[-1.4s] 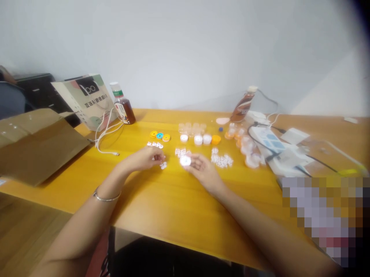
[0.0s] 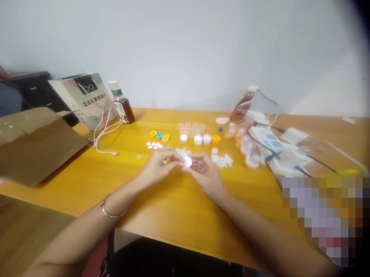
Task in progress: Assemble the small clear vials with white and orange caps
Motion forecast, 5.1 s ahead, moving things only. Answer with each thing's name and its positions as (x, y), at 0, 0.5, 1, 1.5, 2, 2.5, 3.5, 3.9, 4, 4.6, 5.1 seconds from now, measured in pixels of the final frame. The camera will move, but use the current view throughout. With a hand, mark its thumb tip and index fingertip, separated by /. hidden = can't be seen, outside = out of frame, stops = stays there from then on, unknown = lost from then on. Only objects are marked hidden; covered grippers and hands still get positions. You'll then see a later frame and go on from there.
round white cap: (187, 162) (187, 161) (188, 160) (188, 160) (188, 160) (187, 161) (179, 168) stops
left hand: (182, 162)/(182, 163) (182, 162)/(182, 164) (182, 162)/(182, 162) (182, 162)/(183, 162) (185, 162)/(179, 159) (185, 161)/(179, 159) (180, 163)/(182, 164) (179, 164)/(178, 166) (180, 163)/(178, 165) (181, 164)/(177, 160) (191, 152)/(190, 151)
right hand: (184, 168)/(189, 158) (183, 167)/(188, 157) (184, 166)/(189, 157) (184, 165)/(190, 158) (185, 166)/(191, 159) (185, 165)/(191, 160) (179, 173)/(180, 164) stops

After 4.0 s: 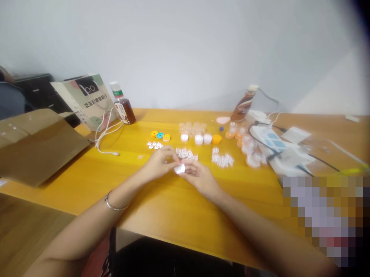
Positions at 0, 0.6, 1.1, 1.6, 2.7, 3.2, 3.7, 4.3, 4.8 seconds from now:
round white cap: (180, 168) (180, 169) (180, 167) (180, 169) (188, 158) (187, 161) (189, 162) (187, 164) (187, 166)
round orange cap: (216, 139) (216, 139) (216, 139) hidden (177, 154) (179, 158) (183, 161) (184, 163) (184, 166)
left hand: (180, 163)/(179, 165) (181, 164)/(178, 160) (191, 152)/(190, 151) (229, 137)/(226, 134) (175, 157)/(179, 147) (179, 162)/(182, 154) (184, 166)/(185, 159) (185, 167)/(185, 162) (185, 171)/(187, 163)
right hand: (179, 173)/(180, 164) (179, 173)/(180, 165) (180, 172)/(181, 164) (180, 173)/(182, 165) (187, 164)/(189, 154) (186, 167)/(187, 159) (186, 169)/(185, 158) (187, 170)/(182, 162) (188, 171)/(181, 162)

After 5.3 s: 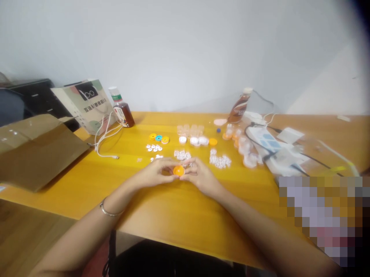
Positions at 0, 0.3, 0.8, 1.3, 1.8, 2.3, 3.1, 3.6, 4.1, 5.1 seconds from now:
round orange cap: (179, 171) (178, 172) (179, 174) (181, 177) (185, 183) stops
small white plastic piece: hidden hidden hidden hidden hidden (176, 155) (186, 163) (183, 162) (182, 167) (177, 157)
small white plastic peg: hidden hidden hidden hidden hidden hidden (192, 161) (188, 162) (187, 165) (185, 166)
left hand: (179, 178)/(186, 169) (180, 177)/(186, 176) (179, 178)/(187, 174) (182, 184)/(187, 175) (184, 186)/(189, 175) (174, 161)/(178, 157) (189, 166)/(190, 159) (185, 163)/(185, 164) (183, 171)/(183, 170) (177, 160)/(180, 152)
right hand: (181, 177)/(185, 165) (183, 175)/(187, 166) (183, 179)/(179, 175) (201, 156)/(198, 158) (208, 155)/(203, 153) (206, 157)/(198, 156) (194, 158)/(196, 155) (188, 163)/(188, 163) (188, 163)/(189, 162) (184, 167)/(186, 165)

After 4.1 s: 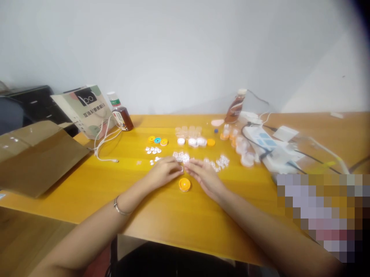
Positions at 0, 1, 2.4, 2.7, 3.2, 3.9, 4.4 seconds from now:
small white plastic piece: (182, 168) (176, 159) (180, 164) (180, 164) (180, 165) (180, 164) (177, 158)
left hand: (182, 172)/(182, 171) (176, 162)/(179, 153) (180, 166)/(184, 160) (180, 165)/(183, 162) (182, 166)/(182, 164) (182, 166)/(184, 162) (175, 160)/(177, 157)
right hand: (187, 164)/(188, 163) (184, 168)/(185, 166) (183, 168)/(181, 168) (183, 168)/(181, 170) (183, 170)/(182, 173) (181, 170)/(187, 167) (187, 164)/(190, 161)

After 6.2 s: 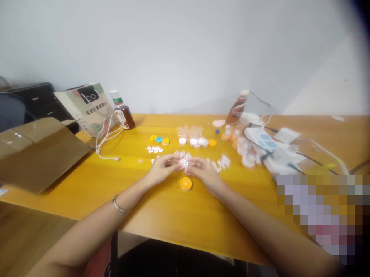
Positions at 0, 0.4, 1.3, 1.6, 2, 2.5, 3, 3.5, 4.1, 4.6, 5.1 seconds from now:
round orange cap: (186, 183) (186, 183) (186, 183) (186, 183) (186, 183) (186, 183) (186, 183) (186, 177) (186, 177) (184, 172) (187, 168)
small white plastic piece: (182, 163) (182, 163) (182, 162) (183, 163) (183, 163) (183, 163) (180, 161) (184, 171) (185, 174) (182, 168) (183, 166)
left hand: (182, 165)/(182, 159) (182, 166)/(183, 160) (181, 164)/(183, 160) (181, 163)/(184, 161) (181, 164)/(184, 161) (183, 165)/(185, 160) (181, 162)/(179, 160) (184, 173)/(186, 170) (185, 176)/(184, 177) (178, 155)/(179, 150) (186, 133)/(186, 133)
right hand: (187, 167)/(189, 162) (186, 166)/(187, 162) (186, 167)/(186, 163) (186, 167)/(186, 163) (186, 167)/(186, 162) (185, 166)/(186, 164) (183, 173)/(186, 164) (182, 184)/(191, 177) (180, 183)/(188, 178) (179, 176)/(181, 168) (182, 174)/(183, 165)

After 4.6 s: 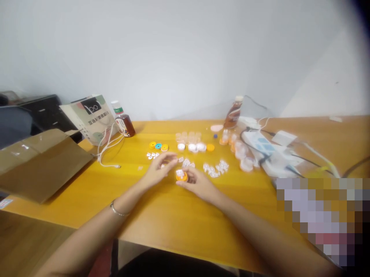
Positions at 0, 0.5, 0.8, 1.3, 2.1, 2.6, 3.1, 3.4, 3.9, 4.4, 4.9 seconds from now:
round orange cap: (182, 177) (185, 174) (184, 172) (186, 168) (187, 171) (186, 173) (184, 173) (180, 178) (184, 174) (186, 171) (182, 174)
small white plastic piece: (180, 173) (181, 171) (182, 169) (185, 161) (184, 165) (183, 168) (180, 167) (179, 170) (181, 168) stops
clear plastic vial: (179, 137) (181, 136) (182, 136) (178, 141) (182, 161) (180, 164) (179, 160) (179, 167) (181, 164) stops
left hand: (175, 160)/(177, 156) (184, 138)/(184, 138) (184, 139)/(184, 139) (175, 141)/(173, 136) (181, 164)/(184, 155) (183, 169)/(180, 164) (180, 165)/(183, 154) (177, 163)/(184, 157) (181, 161)/(180, 158) (181, 165)/(179, 160) (177, 163)/(181, 159)
right hand: (177, 181)/(179, 174) (180, 179)/(181, 170) (180, 179)/(181, 167) (184, 173)/(181, 171) (181, 174)/(178, 170) (183, 178)/(181, 170) (179, 176)/(179, 178) (181, 175)/(179, 182) (180, 174)/(178, 177) (181, 174)/(181, 176) (181, 175)/(179, 179)

